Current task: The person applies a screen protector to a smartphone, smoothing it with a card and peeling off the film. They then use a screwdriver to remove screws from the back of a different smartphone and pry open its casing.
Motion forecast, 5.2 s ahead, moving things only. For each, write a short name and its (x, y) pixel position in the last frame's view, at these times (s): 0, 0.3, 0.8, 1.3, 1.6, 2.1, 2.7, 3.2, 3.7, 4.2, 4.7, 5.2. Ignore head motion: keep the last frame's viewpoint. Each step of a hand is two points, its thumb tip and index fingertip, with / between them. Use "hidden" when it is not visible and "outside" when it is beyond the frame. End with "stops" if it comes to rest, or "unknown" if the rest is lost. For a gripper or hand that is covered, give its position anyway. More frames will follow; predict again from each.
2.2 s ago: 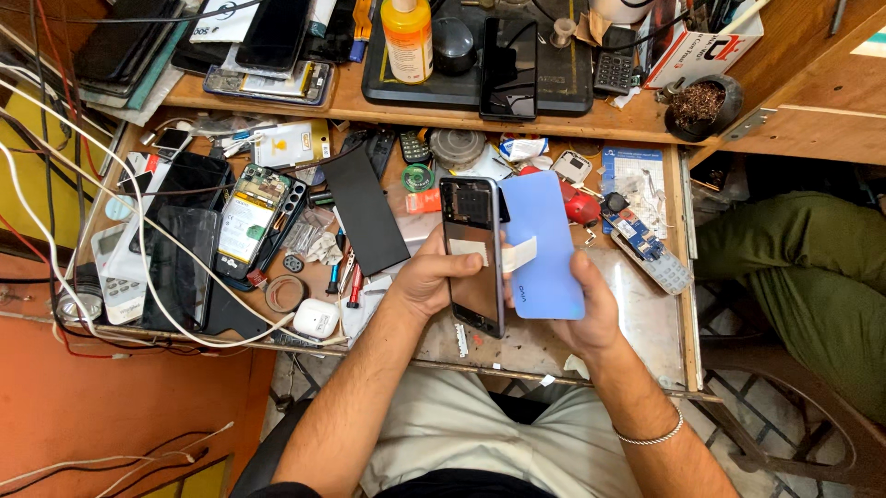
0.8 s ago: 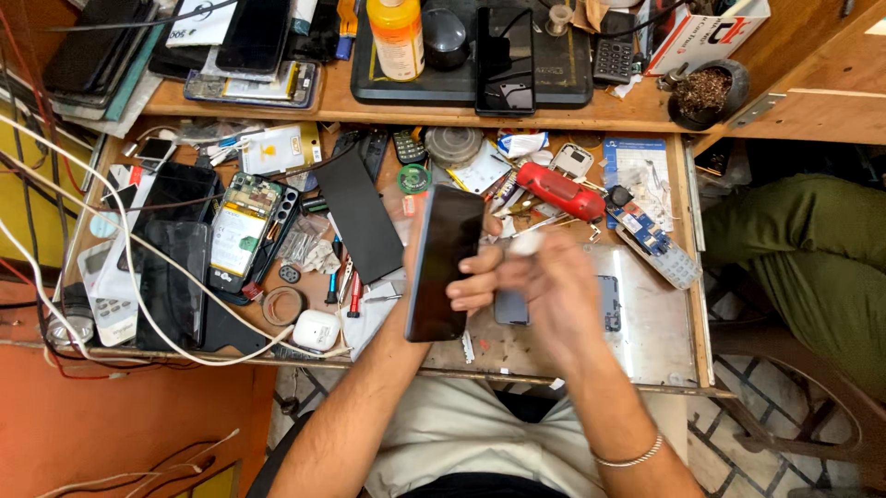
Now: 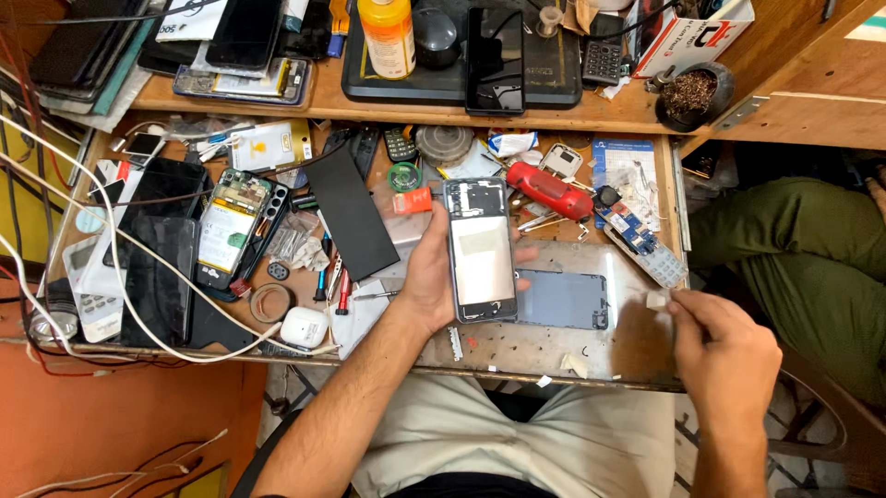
smartphone with exposed back: (480, 250) (492, 257) (494, 270) (496, 267) (490, 259) (488, 265) (462, 244) (484, 260) (402, 225) (316, 228) (228, 259) (369, 240)
flat strip of masking tape: (479, 242) (492, 251) (495, 267) (499, 264) (491, 257) (488, 263) (567, 284) (550, 297) (563, 303) stops
white wiping cloth: (360, 315) (360, 315) (360, 315) (360, 315) (360, 315) (360, 315) (360, 315) (360, 315) (360, 315) (360, 315) (350, 340) (452, 257)
left hand: (437, 203)/(507, 213) (440, 208)/(523, 221) (446, 235)/(524, 243) (451, 230)/(527, 239) (455, 222)/(522, 234) (446, 223)/(512, 233) (410, 201)/(489, 202) (446, 211)/(510, 226) (341, 203)/(415, 171) (243, 225)/(297, 169) (148, 268)/(197, 199) (285, 222)/(388, 181)
right hand: (664, 307)/(673, 296) (595, 293)/(601, 276) (513, 270)/(518, 262) (520, 259)/(524, 253) (515, 261)/(523, 245) (511, 263)/(519, 256) (587, 298)/(584, 302) (551, 303)/(584, 307) (583, 277)/(593, 276) (459, 232)/(447, 218) (357, 301)/(333, 308) (460, 267)/(460, 233)

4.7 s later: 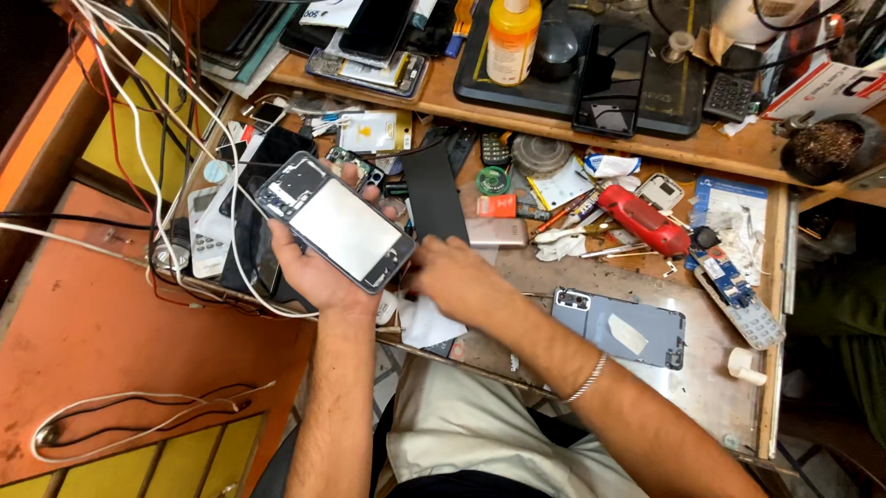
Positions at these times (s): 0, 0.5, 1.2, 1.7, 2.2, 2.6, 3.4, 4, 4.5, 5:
smartphone with exposed back: (335, 223) (469, 232) (469, 236) (544, 181) (610, 254) (615, 254) stops
red screwdriver: hidden hidden hidden (610, 367) (741, 365) (714, 360) (709, 362) (680, 348) (679, 347) (693, 351)
white wiping cloth: (429, 322) (545, 265) (576, 332) (490, 320) stops
left hand: (271, 217)/(322, 163) (397, 199)/(501, 179) (425, 207)/(496, 199) (522, 167)/(581, 172) (564, 226)/(648, 250) (570, 228)/(650, 254) (582, 236)/(652, 268) (590, 248)/(648, 286) (578, 243)/(643, 285) (576, 237)/(647, 285)
right hand: (433, 288)/(409, 289) (542, 277)/(549, 244) (580, 340)/(586, 322) (589, 355)/(588, 334) (730, 358)/(789, 357) (702, 353)/(730, 353) (695, 354)/(716, 349) (675, 361)/(693, 345) (682, 356)/(697, 342) (695, 350)/(701, 349)

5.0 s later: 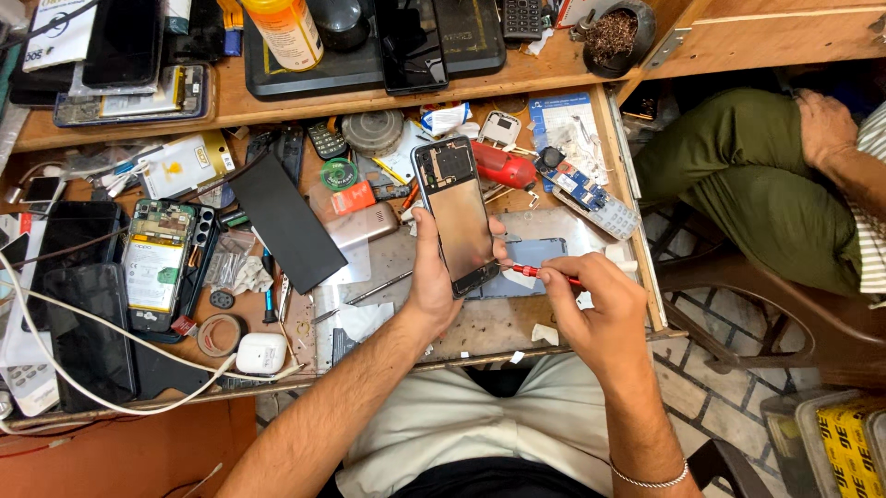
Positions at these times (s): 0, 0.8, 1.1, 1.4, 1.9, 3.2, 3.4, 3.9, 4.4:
red screwdriver: (540, 274) (521, 270) (527, 267) (524, 270) (538, 273) (525, 269) (527, 268) (532, 269) (565, 276)
right hand: (547, 270)/(550, 267) (537, 282)/(536, 275) (541, 271)/(541, 262) (538, 287)/(543, 266) (551, 274)/(553, 268) (538, 287)/(543, 265) (539, 281)/(543, 264) (539, 286)/(547, 263) (558, 280)/(571, 268)

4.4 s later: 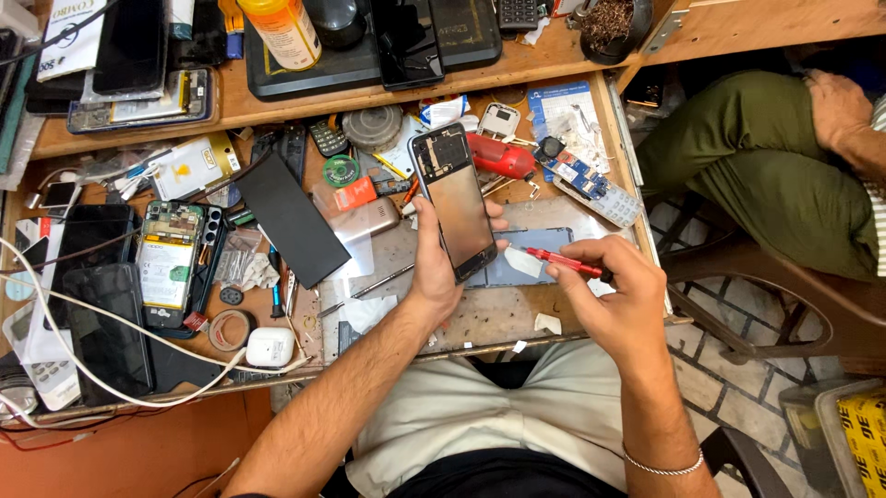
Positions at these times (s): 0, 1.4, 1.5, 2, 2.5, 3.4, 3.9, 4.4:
smartphone with exposed back: (453, 202) (465, 211) (463, 210) (457, 210) (450, 207) (435, 211) (443, 209) (444, 215)
red screwdriver: (561, 261) (555, 284) (545, 283) (527, 270) (519, 266) (550, 267) (546, 255) (502, 278)
left hand: (413, 199)/(486, 200) (421, 197)/(492, 205) (420, 198)/(489, 205) (443, 203)/(482, 210) (433, 202)/(478, 208) (433, 200)/(469, 179) (439, 202)/(473, 178) (415, 203)/(477, 185)
right hand: (554, 265)/(567, 253) (545, 281)/(553, 276) (537, 290)/(541, 280) (522, 283)/(529, 255) (529, 277)/(530, 265) (557, 277)/(556, 267) (535, 259)/(533, 248) (504, 281)/(504, 262)

